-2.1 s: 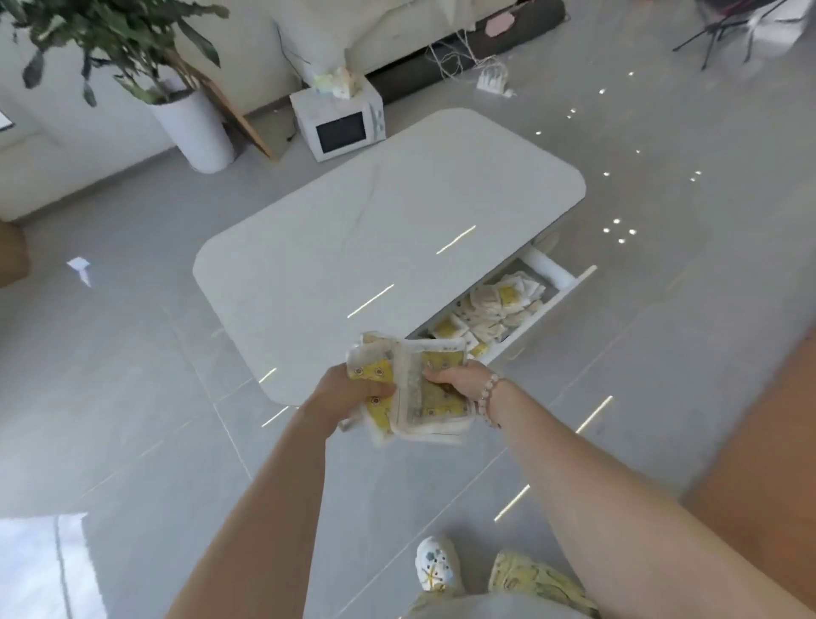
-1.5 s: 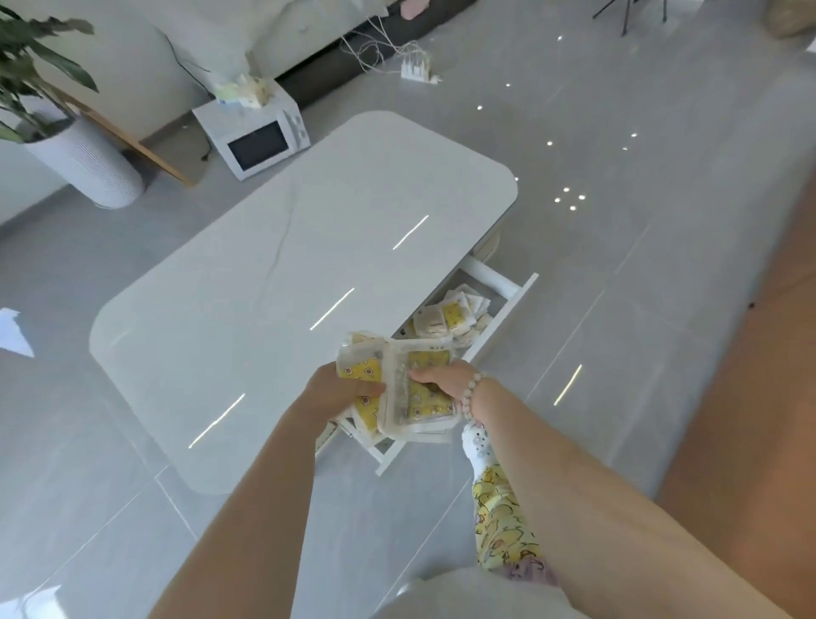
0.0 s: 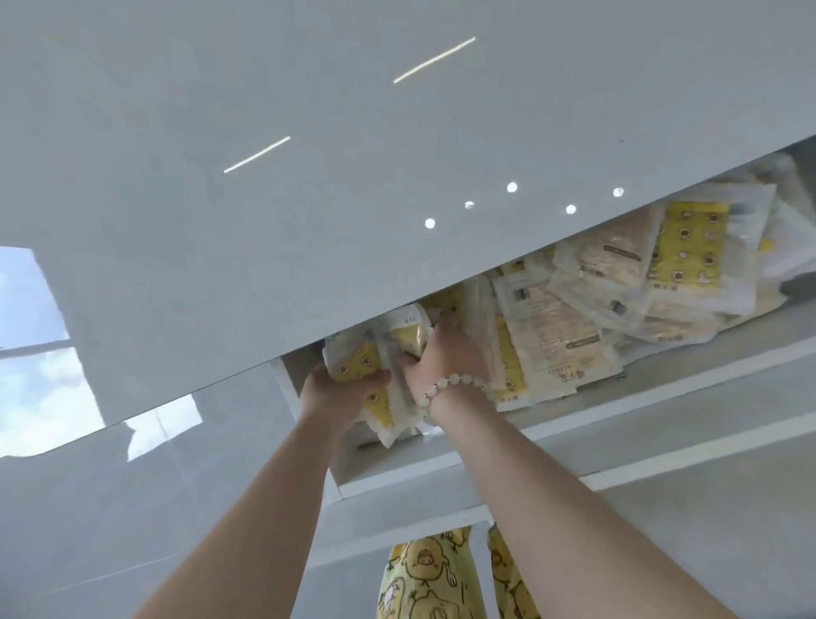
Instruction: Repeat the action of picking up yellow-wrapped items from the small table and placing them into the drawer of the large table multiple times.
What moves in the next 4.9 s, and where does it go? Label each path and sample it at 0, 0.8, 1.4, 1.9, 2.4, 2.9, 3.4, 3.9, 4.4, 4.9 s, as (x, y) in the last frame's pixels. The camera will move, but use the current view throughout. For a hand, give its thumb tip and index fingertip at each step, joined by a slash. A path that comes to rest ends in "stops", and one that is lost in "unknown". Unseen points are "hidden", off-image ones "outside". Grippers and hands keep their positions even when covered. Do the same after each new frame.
bunch of yellow snack packets: (416, 351) (407, 375) hidden hidden hidden hidden hidden hidden hidden hidden
left hand: (391, 373)/(369, 367) (370, 393)/(316, 341) unknown
right hand: (396, 344)/(435, 325) (441, 352)/(455, 322) unknown

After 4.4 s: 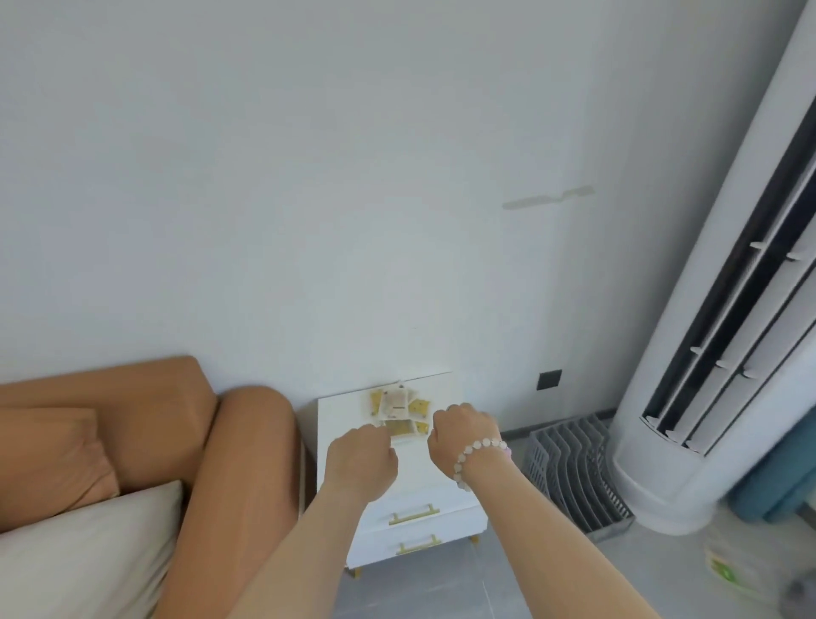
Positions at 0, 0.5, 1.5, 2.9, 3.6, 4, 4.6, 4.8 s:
bunch of pale snack packets: (396, 405) (396, 405) (396, 405) (379, 422) (376, 428) (368, 428) (395, 362) (414, 352)
bunch of white and yellow snack packets: hidden hidden (400, 377) (400, 396) (416, 397) (428, 390) (440, 361) (446, 357)
left hand: (386, 438)/(384, 440) (344, 358)/(343, 363) (376, 393)/(372, 383) (382, 449)/(382, 420) (375, 435)/(371, 418) (370, 425)/(369, 419) (396, 359)/(399, 358) (416, 345)/(417, 350)
right hand: (438, 419)/(441, 423) (381, 357)/(386, 363) (419, 395)/(420, 373) (408, 411)/(401, 391) (425, 399)/(418, 397) (430, 406)/(434, 411) (437, 367)/(438, 369) (445, 362)/(447, 362)

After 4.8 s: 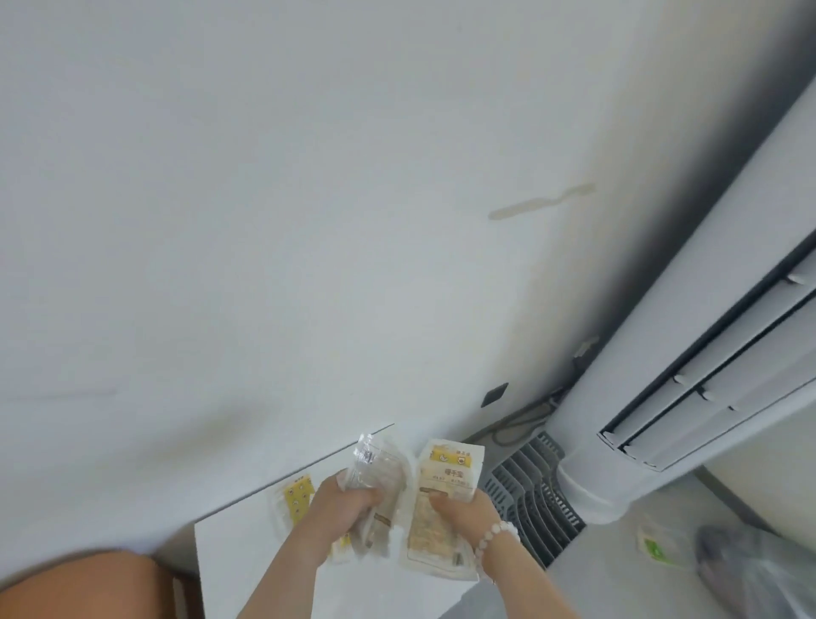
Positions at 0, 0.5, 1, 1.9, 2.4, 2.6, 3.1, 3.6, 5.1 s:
bunch of pale snack packets: (379, 495) (537, 541) outside hidden hidden hidden hidden hidden hidden
bunch of white and yellow snack packets: (444, 508) (608, 605) outside hidden hidden hidden hidden hidden hidden
left hand: (388, 498)/(385, 493) (545, 547)/(550, 541) outside unknown
right hand: (431, 499)/(432, 492) (589, 582)/(589, 580) outside unknown

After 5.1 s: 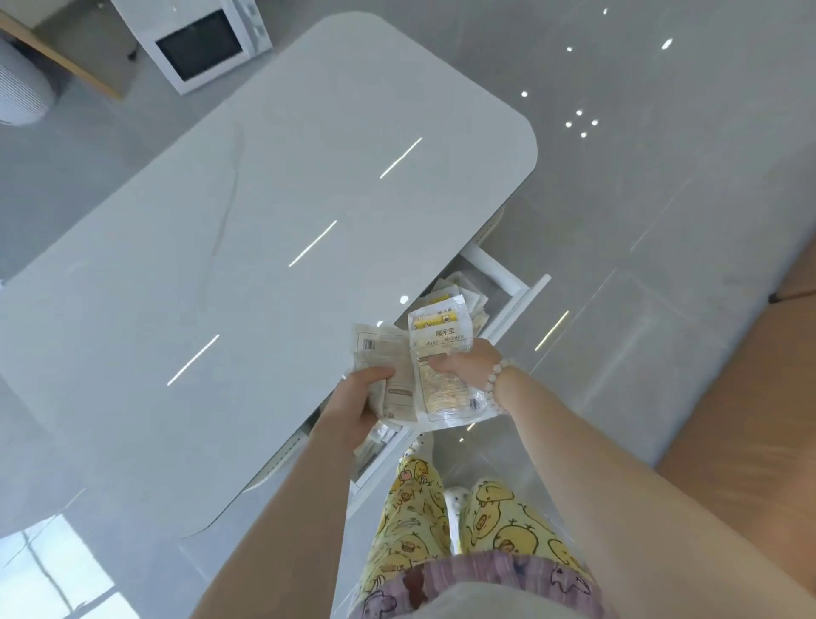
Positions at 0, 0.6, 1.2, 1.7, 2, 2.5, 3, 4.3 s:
bunch of pale snack packets: (385, 373) (416, 356) (408, 346) (406, 346) (403, 344) (403, 344) hidden hidden
bunch of white and yellow snack packets: (445, 361) (456, 346) (432, 330) (435, 328) (434, 319) (434, 319) hidden hidden
left hand: (394, 374)/(398, 357) (427, 356)/(423, 355) (416, 340)/(397, 349) (405, 338)/(376, 342) (399, 345)/(391, 350) (194, 246)/(196, 256) outside unknown
right hand: (427, 359)/(429, 353) (442, 343)/(445, 347) (426, 332)/(436, 335) (432, 324)/(448, 302) (429, 312)/(429, 303) (284, 165)/(287, 183) outside unknown

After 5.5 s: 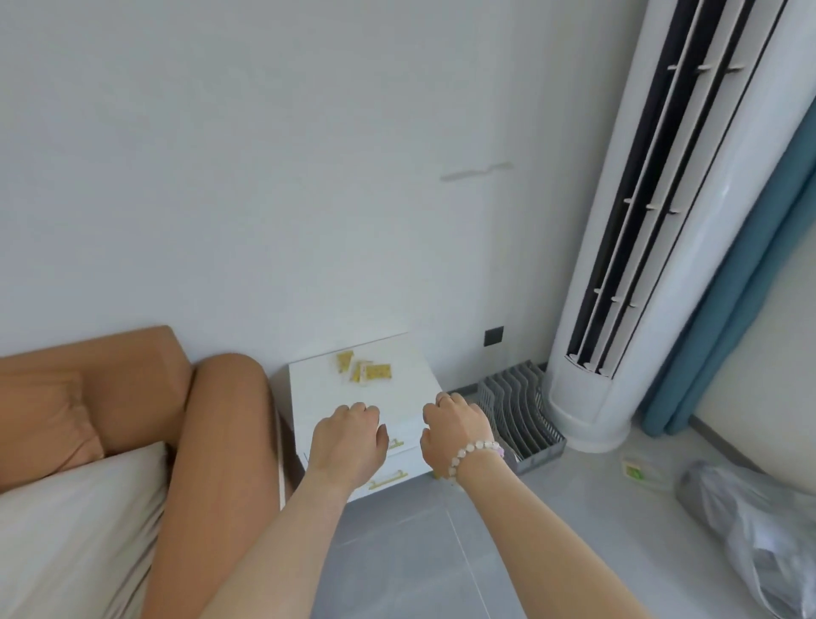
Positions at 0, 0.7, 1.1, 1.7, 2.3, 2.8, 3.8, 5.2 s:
single yellow snack packet: (344, 362) (344, 362) (344, 362) (344, 362) (344, 362) (353, 362) (367, 366) (395, 332)
pair of yellow snack packets: (372, 371) (372, 371) (372, 371) (372, 371) (365, 371) (366, 374) (396, 374) (431, 339)
left hand: (383, 414)/(374, 416) (337, 319)/(333, 324) (346, 331)/(340, 328) (342, 340)/(338, 347) (363, 369)/(336, 353) (372, 373)/(347, 356) (376, 369)/(352, 356) (399, 328)/(394, 326)
right hand: (427, 417)/(426, 411) (372, 323)/(373, 324) (378, 305)/(378, 308) (381, 340)/(380, 342) (371, 371)/(369, 350) (364, 377)/(366, 359) (387, 373)/(401, 373) (427, 332)/(433, 338)

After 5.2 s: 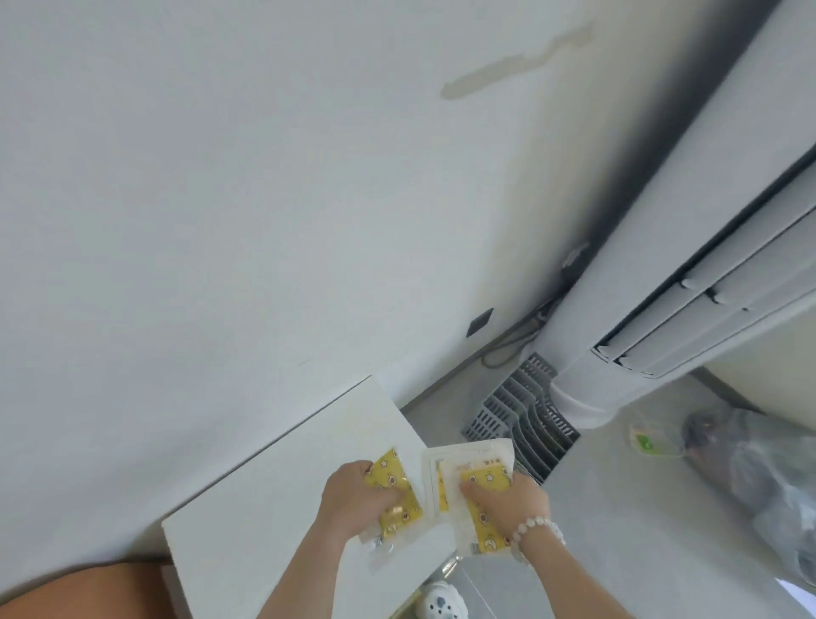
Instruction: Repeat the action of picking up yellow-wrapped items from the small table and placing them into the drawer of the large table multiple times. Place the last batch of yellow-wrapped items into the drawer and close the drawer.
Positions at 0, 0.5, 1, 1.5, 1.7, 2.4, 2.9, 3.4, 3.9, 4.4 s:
single yellow snack packet: (393, 498) (574, 588) outside hidden hidden hidden hidden hidden hidden hidden
pair of yellow snack packets: (474, 495) outside outside hidden hidden hidden hidden hidden hidden hidden
left hand: (403, 498)/(389, 494) (594, 601)/(579, 577) outside unknown
right hand: (462, 483)/(479, 496) outside outside unknown

